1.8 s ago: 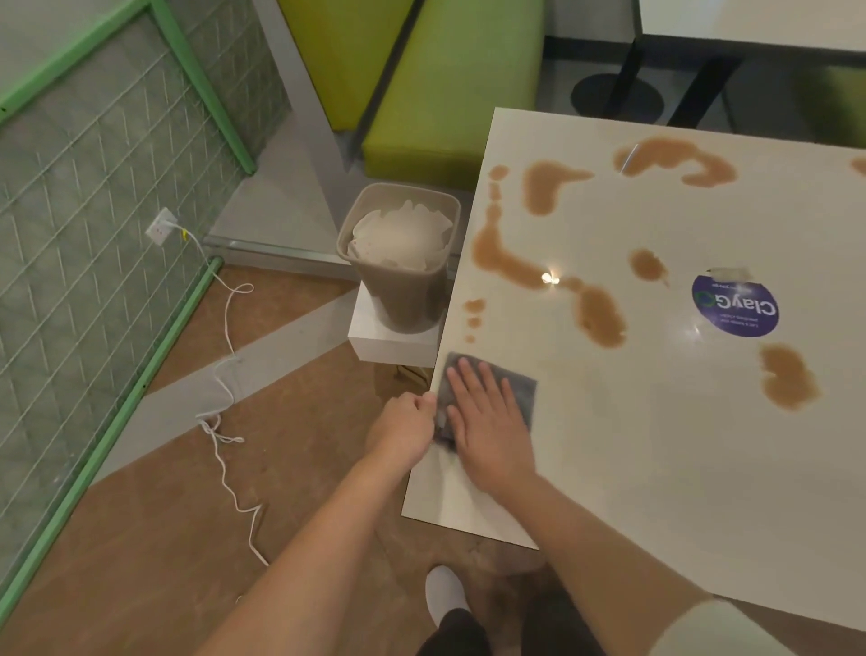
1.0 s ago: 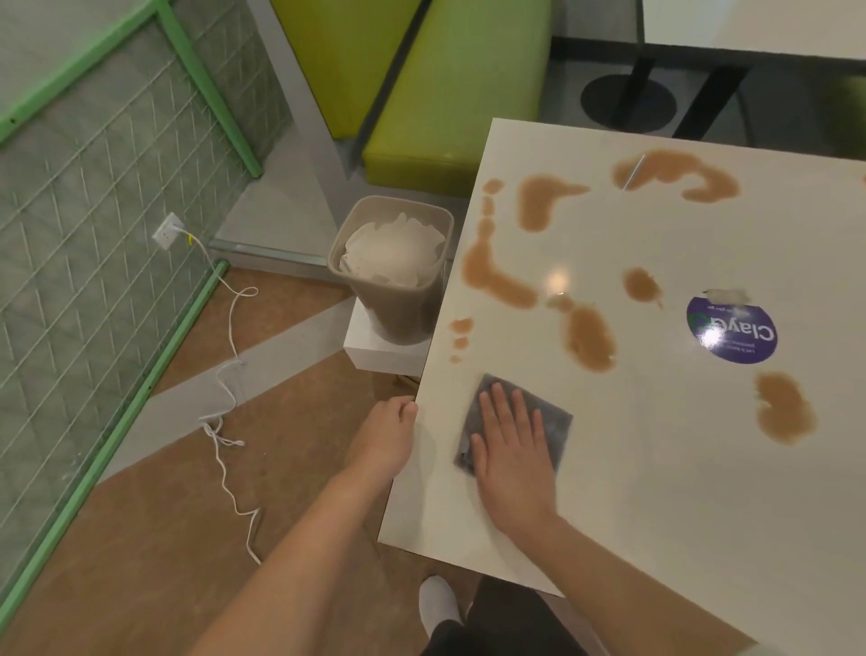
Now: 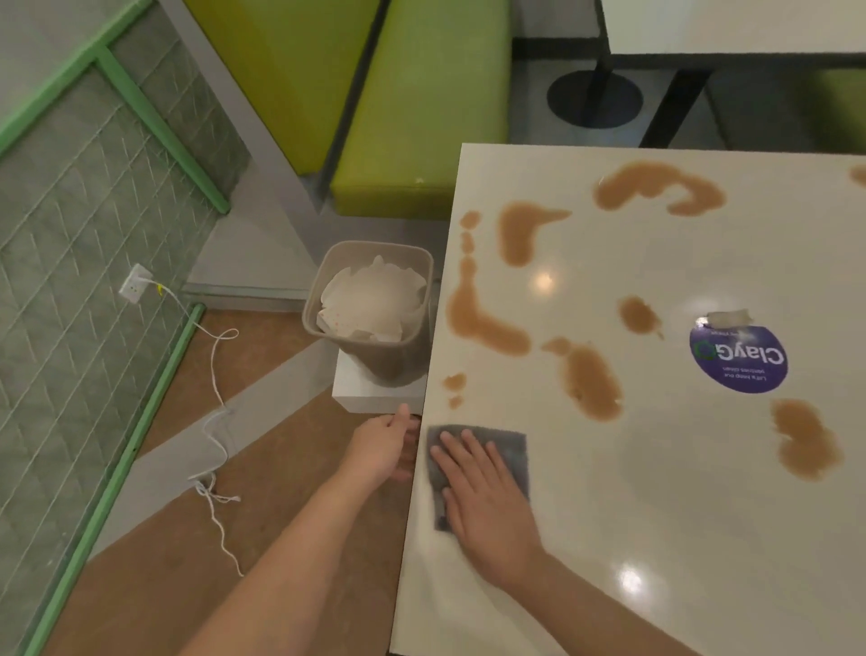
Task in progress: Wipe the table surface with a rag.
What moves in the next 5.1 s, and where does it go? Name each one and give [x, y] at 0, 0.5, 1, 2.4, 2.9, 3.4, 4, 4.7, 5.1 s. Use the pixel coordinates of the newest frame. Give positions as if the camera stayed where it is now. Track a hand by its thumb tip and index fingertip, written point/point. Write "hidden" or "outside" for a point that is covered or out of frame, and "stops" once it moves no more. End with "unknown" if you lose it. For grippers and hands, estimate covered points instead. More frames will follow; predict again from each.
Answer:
gray square rag: [479, 479] [488, 411] [602, 408] [588, 355] [589, 352] [576, 325] [518, 339] [473, 332] [497, 323]
left hand: [406, 402]/[422, 427] [432, 359]/[428, 366] [493, 348]/[420, 354] [491, 348]/[416, 351] [497, 347]/[416, 350] [479, 336]/[418, 353] [431, 305]/[430, 342] [430, 284]/[441, 315] [441, 280]/[446, 306]
right hand: [450, 489]/[440, 449] [457, 410]/[462, 376] [572, 400]/[587, 368] [555, 355]/[561, 321] [564, 356]/[555, 328] [551, 331]/[546, 296] [495, 343]/[488, 312] [446, 335]/[445, 307] [467, 325]/[472, 302]

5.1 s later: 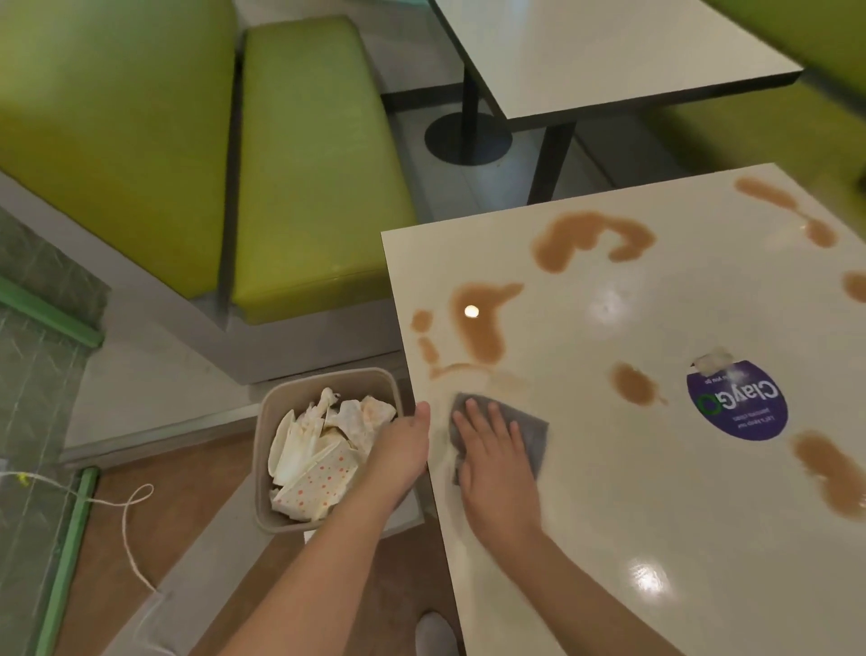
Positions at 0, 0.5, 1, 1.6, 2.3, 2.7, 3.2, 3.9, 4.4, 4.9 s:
gray square rag: [498, 441] [509, 414] [513, 388] [486, 374] [470, 337] [522, 323] [487, 285] [433, 253] [480, 269] [547, 317]
left hand: [418, 409]/[431, 436] [411, 389]/[415, 394] [407, 354]/[407, 351] [402, 353]/[403, 346] [411, 318]/[405, 321] [412, 320]/[397, 312] [410, 320]/[396, 313] [411, 319]/[396, 312] [410, 319]/[394, 312] [407, 316]/[386, 316]
right hand: [467, 458]/[458, 420] [481, 427]/[470, 394] [481, 400]/[478, 372] [470, 372]/[455, 348] [442, 341]/[437, 314] [496, 324]/[500, 298] [463, 283]/[467, 255] [412, 251]/[404, 232] [456, 269]/[449, 249] [523, 312]/[522, 286]

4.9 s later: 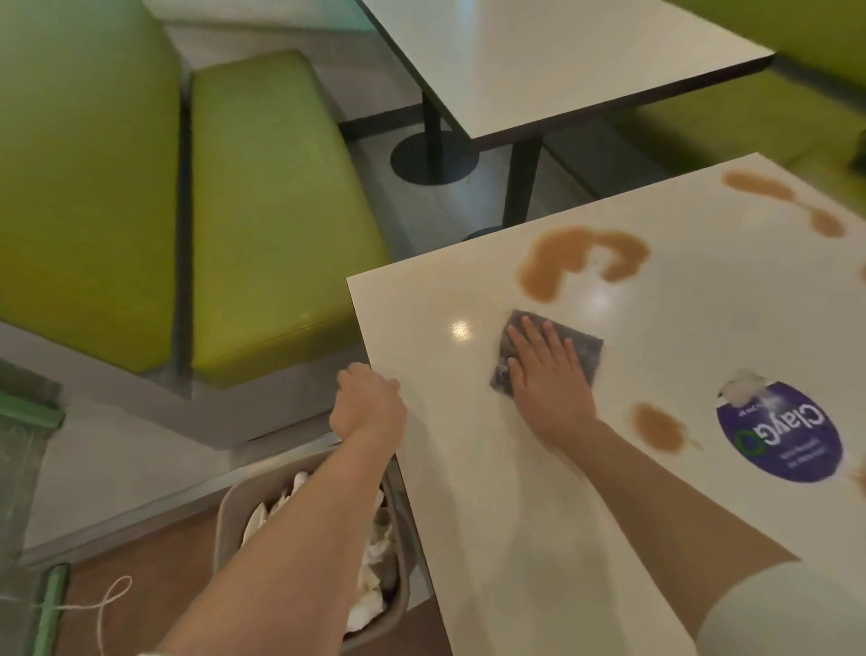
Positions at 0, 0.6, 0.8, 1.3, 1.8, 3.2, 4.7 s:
gray square rag: [547, 360] [609, 453] [653, 413] [692, 469] [784, 537] outside [849, 436]
left hand: [385, 376]/[362, 378] [487, 407]/[494, 404] [516, 440]/[529, 412] [613, 497]/[604, 456] [714, 542]/[691, 492] [788, 521]/[743, 477] [725, 459]/[667, 427]
right hand: [518, 359]/[513, 324] [576, 466]/[554, 419] [623, 420]/[600, 376] [665, 485]/[628, 436] [764, 561]/[714, 503] outside [837, 460]/[770, 410]

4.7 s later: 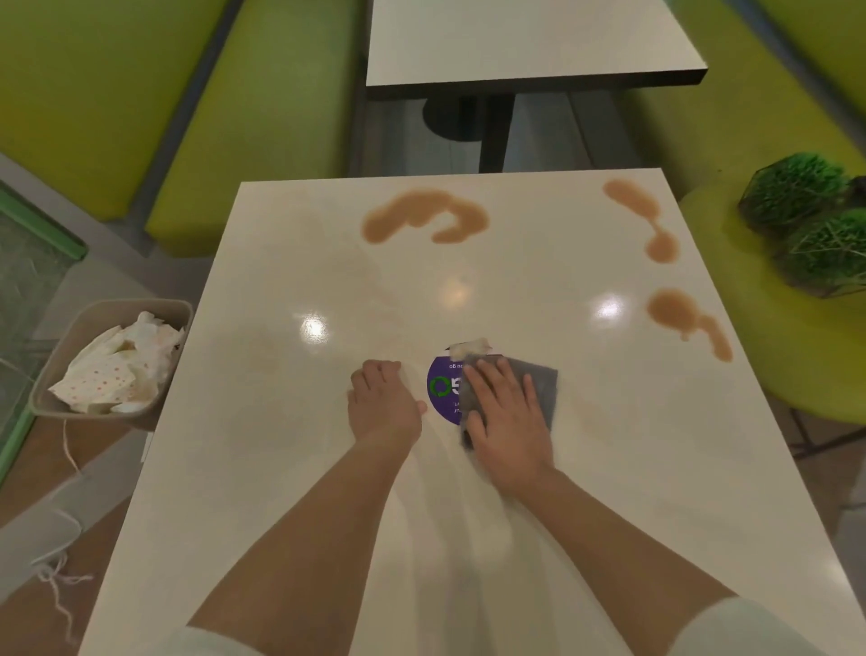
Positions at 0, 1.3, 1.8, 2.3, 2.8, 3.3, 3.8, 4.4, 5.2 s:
gray square rag: [507, 403] [447, 433] [488, 437] [573, 356] [550, 281] [512, 236] [478, 229] [456, 279] [437, 266]
left hand: [420, 393]/[388, 356] [390, 388]/[394, 357] [395, 369]/[388, 361] [409, 321]/[400, 288] [392, 274]/[373, 257] [394, 273]/[375, 267] [394, 275]/[374, 267] [386, 275]/[373, 269] [382, 274]/[373, 273]
right hand: [478, 413]/[470, 369] [424, 451]/[406, 408] [457, 444]/[448, 408] [548, 353]/[542, 324] [523, 272]/[526, 252] [484, 233]/[488, 208] [448, 231]/[453, 205] [433, 288]/[423, 265] [416, 274]/[403, 256]

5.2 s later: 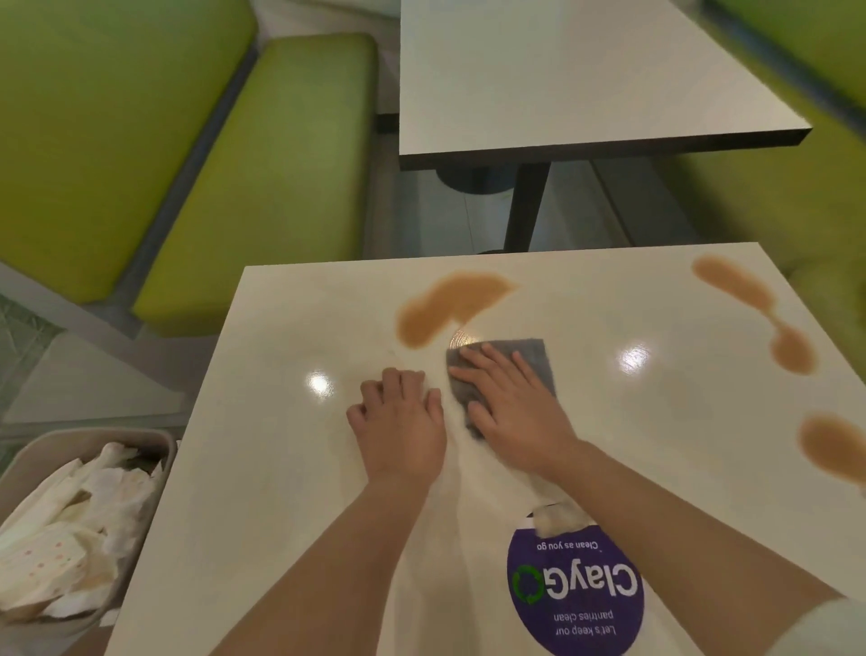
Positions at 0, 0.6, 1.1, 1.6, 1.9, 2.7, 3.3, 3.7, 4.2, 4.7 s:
gray square rag: [502, 385] [548, 349] [472, 341] [462, 320] [432, 303] [468, 323] [455, 363] [465, 380] [434, 439] [459, 435]
left hand: [427, 394]/[413, 389] [370, 347]/[348, 309] [369, 346]/[348, 309] [371, 346]/[349, 309] [371, 344]/[348, 307] [352, 341]/[348, 310] [353, 345]/[350, 312] [337, 410]/[336, 366] [348, 444]/[326, 400] [351, 442]/[329, 399]
right hand: [476, 400]/[454, 367] [518, 355]/[507, 345] [455, 353]/[429, 333] [449, 333]/[423, 308] [420, 316]/[393, 287] [444, 333]/[427, 297] [417, 380]/[417, 329] [428, 394]/[426, 344] [403, 468]/[388, 407] [441, 461]/[411, 412]

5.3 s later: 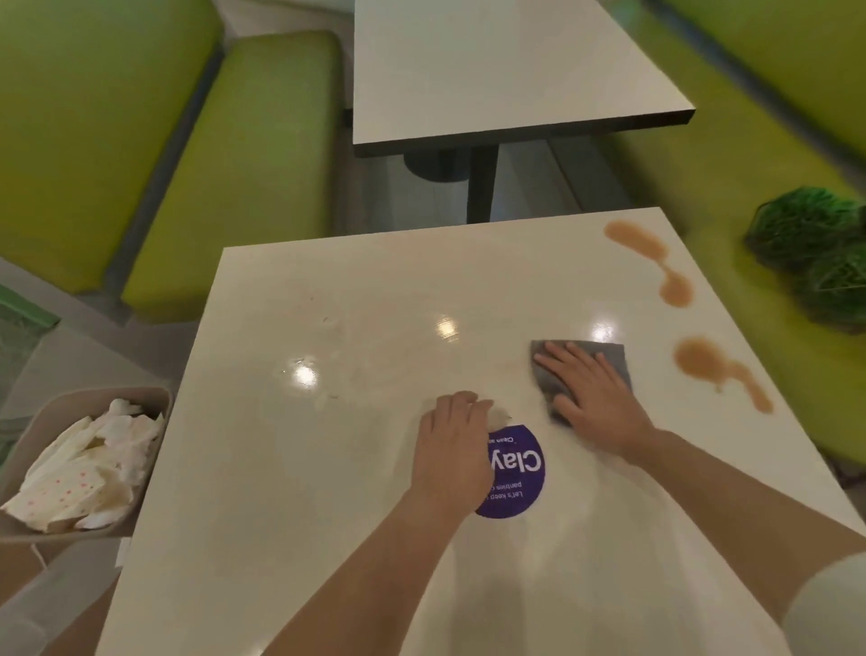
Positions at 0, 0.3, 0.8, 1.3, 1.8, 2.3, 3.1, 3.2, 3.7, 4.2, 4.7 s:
gray square rag: [582, 380] [606, 445] [724, 492] [764, 497] [763, 467] [747, 453] [747, 400] [719, 391] [704, 384] [695, 396] [679, 379]
left hand: [480, 481]/[489, 426] [543, 499]/[542, 461] [595, 466]/[564, 420] [585, 463]/[562, 426] [640, 397]/[618, 363] [641, 377]/[606, 340] [646, 380]/[609, 341] [646, 381]/[609, 341] [645, 374]/[609, 341] [640, 357]/[609, 335] [594, 315]/[596, 304]
right hand: [560, 396]/[539, 355] [590, 471]/[556, 423] [692, 507]/[665, 457] [726, 492]/[714, 442] [723, 451]/[735, 413] [719, 446]/[725, 409] [730, 385]/[733, 358] [699, 381]/[699, 349] [681, 378]/[675, 343] [666, 391]/[657, 352] [656, 375]/[642, 341]

